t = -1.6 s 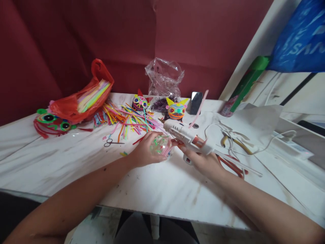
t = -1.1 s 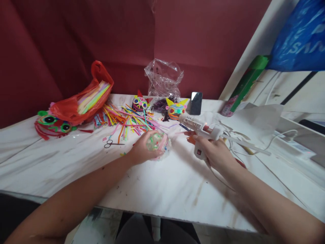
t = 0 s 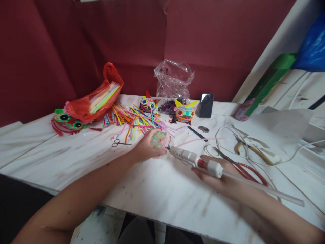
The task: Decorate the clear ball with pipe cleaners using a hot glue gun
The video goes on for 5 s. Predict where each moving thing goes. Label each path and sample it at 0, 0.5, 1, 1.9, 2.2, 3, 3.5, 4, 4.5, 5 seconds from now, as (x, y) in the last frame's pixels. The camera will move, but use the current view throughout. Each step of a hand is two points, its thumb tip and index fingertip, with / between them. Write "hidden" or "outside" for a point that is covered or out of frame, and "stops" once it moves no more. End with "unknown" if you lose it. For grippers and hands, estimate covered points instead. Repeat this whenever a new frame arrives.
clear plastic ball: (160, 143) (160, 143) (160, 143) (161, 143) (161, 143) (160, 143) (160, 143) (158, 139) (155, 136) (156, 140)
white hot glue gun: (196, 161) (196, 160) (195, 159) (196, 160) (197, 157) (198, 156) (198, 154) (251, 145) (246, 148) (246, 148)
pink pipe cleaner: (198, 140) (198, 140) (198, 140) (198, 140) (198, 140) (198, 140) (198, 140) (198, 140) (198, 140) (183, 133)
right hand: (196, 169)/(203, 175) (196, 168)/(204, 175) (198, 168)/(206, 175) (198, 168)/(206, 174) (199, 166)/(204, 172) (198, 167)/(204, 172) (200, 164)/(204, 169) (249, 150)/(253, 149) (215, 147)/(209, 149) (181, 133)/(177, 135)

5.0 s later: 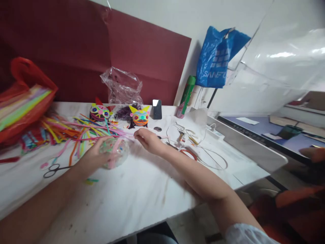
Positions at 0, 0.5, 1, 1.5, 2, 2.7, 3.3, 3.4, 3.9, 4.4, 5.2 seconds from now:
clear plastic ball: (115, 152) (124, 159) stops
pink pipe cleaner: (135, 137) (138, 139) (145, 139) (146, 139) (127, 153) (127, 155) (128, 159) (129, 158) stops
left hand: (122, 151)/(116, 138) (126, 167)/(124, 144) (128, 168)/(126, 145) (128, 166)/(125, 144) (128, 166)/(125, 146) (126, 169)/(126, 147) (127, 160)/(127, 146) (129, 164)/(126, 146) (128, 165)/(125, 146) (128, 167)/(125, 146) (128, 168)/(127, 146)
right hand: (139, 138)/(136, 140) (134, 153)/(133, 156) (133, 156)/(132, 159) (134, 156)/(132, 161) (134, 153)/(135, 154) (132, 154)/(133, 155) (132, 157)/(134, 156) (132, 157)/(134, 157) (132, 156)/(132, 157) (134, 156)/(134, 157) (132, 156)/(136, 157)

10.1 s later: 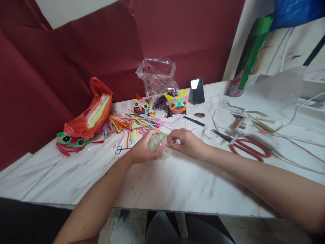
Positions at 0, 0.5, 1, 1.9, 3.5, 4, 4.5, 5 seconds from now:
clear plastic ball: (159, 146) (159, 145) (159, 144) (159, 145) (155, 138) (152, 133) (155, 135) (157, 139)
white hot glue gun: (242, 122) (242, 122) (242, 122) (242, 122) hidden (243, 121) (247, 124) (196, 139)
pink pipe cleaner: (163, 144) (163, 143) (163, 144) (164, 143) (151, 127) (148, 125) (152, 127) (158, 131)
left hand: (164, 155)/(161, 134) (165, 151)/(159, 133) (166, 153)/(161, 134) (164, 153)/(160, 133) (152, 138)/(151, 125) (153, 132)/(147, 122) (154, 135)/(148, 124) (158, 142)/(153, 127)
right hand: (167, 144)/(171, 147) (169, 141)/(170, 144) (168, 143)/(170, 145) (169, 143)/(171, 145) (226, 89)/(227, 99) (250, 131)/(247, 135) (255, 132)/(251, 130) (196, 146)/(190, 148)

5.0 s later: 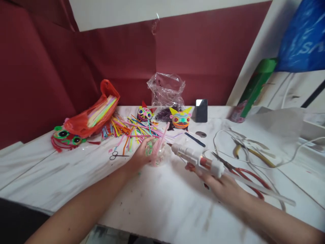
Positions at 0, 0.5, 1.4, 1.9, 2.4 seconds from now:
white hot glue gun: (197, 160) (199, 177) (206, 179) (202, 180) (199, 181)
pink pipe cleaner: (159, 144) (169, 150) (171, 155) (170, 154) (168, 155)
left hand: (158, 156)/(155, 138) (165, 165)/(160, 141) stops
right hand: (198, 169)/(190, 169) (198, 184)/(195, 185) (201, 185)/(198, 188) (201, 185)/(199, 190) (200, 184)/(207, 194)

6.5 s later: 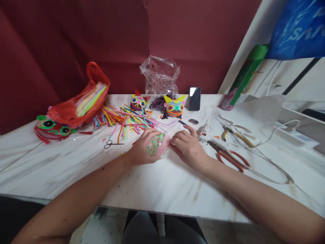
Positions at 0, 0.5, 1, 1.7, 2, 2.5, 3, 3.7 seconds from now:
clear plastic ball: (158, 145) (157, 145) (158, 145) (158, 146) (158, 145) (157, 146) (156, 144) (150, 135)
pink pipe cleaner: (165, 146) (165, 145) (165, 145) (164, 147) (164, 146) (163, 146) (160, 142) (140, 141)
left hand: (160, 158)/(162, 134) (161, 156)/(162, 135) (160, 156)/(163, 136) (162, 157)/(161, 135) (163, 153)/(161, 135) (162, 154)/(159, 134) (160, 149)/(156, 133) (140, 126)/(148, 125)

